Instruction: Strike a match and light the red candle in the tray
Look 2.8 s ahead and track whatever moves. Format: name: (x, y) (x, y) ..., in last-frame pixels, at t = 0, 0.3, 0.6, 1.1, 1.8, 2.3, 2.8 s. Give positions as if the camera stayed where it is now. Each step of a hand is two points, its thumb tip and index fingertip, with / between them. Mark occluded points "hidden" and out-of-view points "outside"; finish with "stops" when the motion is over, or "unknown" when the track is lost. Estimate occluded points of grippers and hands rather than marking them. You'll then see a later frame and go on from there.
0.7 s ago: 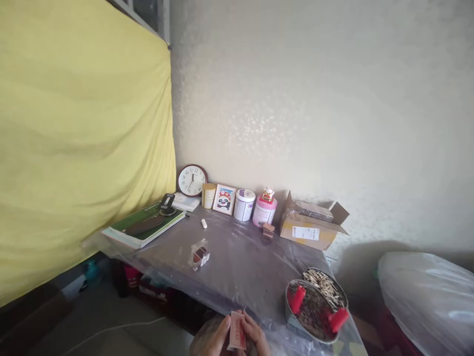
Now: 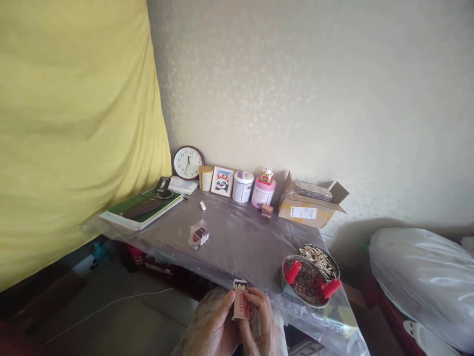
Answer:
small red-and-tan matchbox: (240, 302) (236, 303) (236, 314) (234, 318) (232, 307) (231, 304) (228, 293)
left hand: (236, 291)/(245, 289) (232, 291)/(242, 295) (233, 294)/(244, 307) (232, 295)/(244, 312) (227, 291)/(238, 282) (226, 289)/(236, 280) (223, 281)/(228, 274)
right hand: (243, 312)/(246, 297) (252, 303)/(248, 296) (245, 296)/(240, 298) (242, 301)/(244, 312) (254, 290)/(251, 295) (249, 296)/(252, 298) (238, 312)/(239, 315)

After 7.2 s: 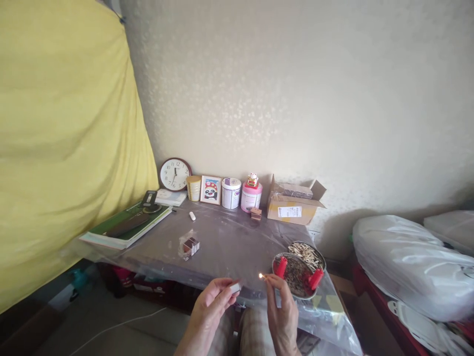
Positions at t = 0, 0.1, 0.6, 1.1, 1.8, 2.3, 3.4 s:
small red-and-tan matchbox: (234, 288) (233, 288) (218, 290) stops
wooden matchstick: (264, 278) (266, 275) (294, 268) (294, 265) (290, 261) stops
left hand: (229, 286)/(234, 283) (226, 287)/(232, 284) (210, 289)/(216, 287) stops
right hand: (268, 283)/(264, 280) (273, 283)/(271, 280) (302, 277)/(303, 276) (301, 271)/(299, 271) (296, 266)/(296, 266) stops

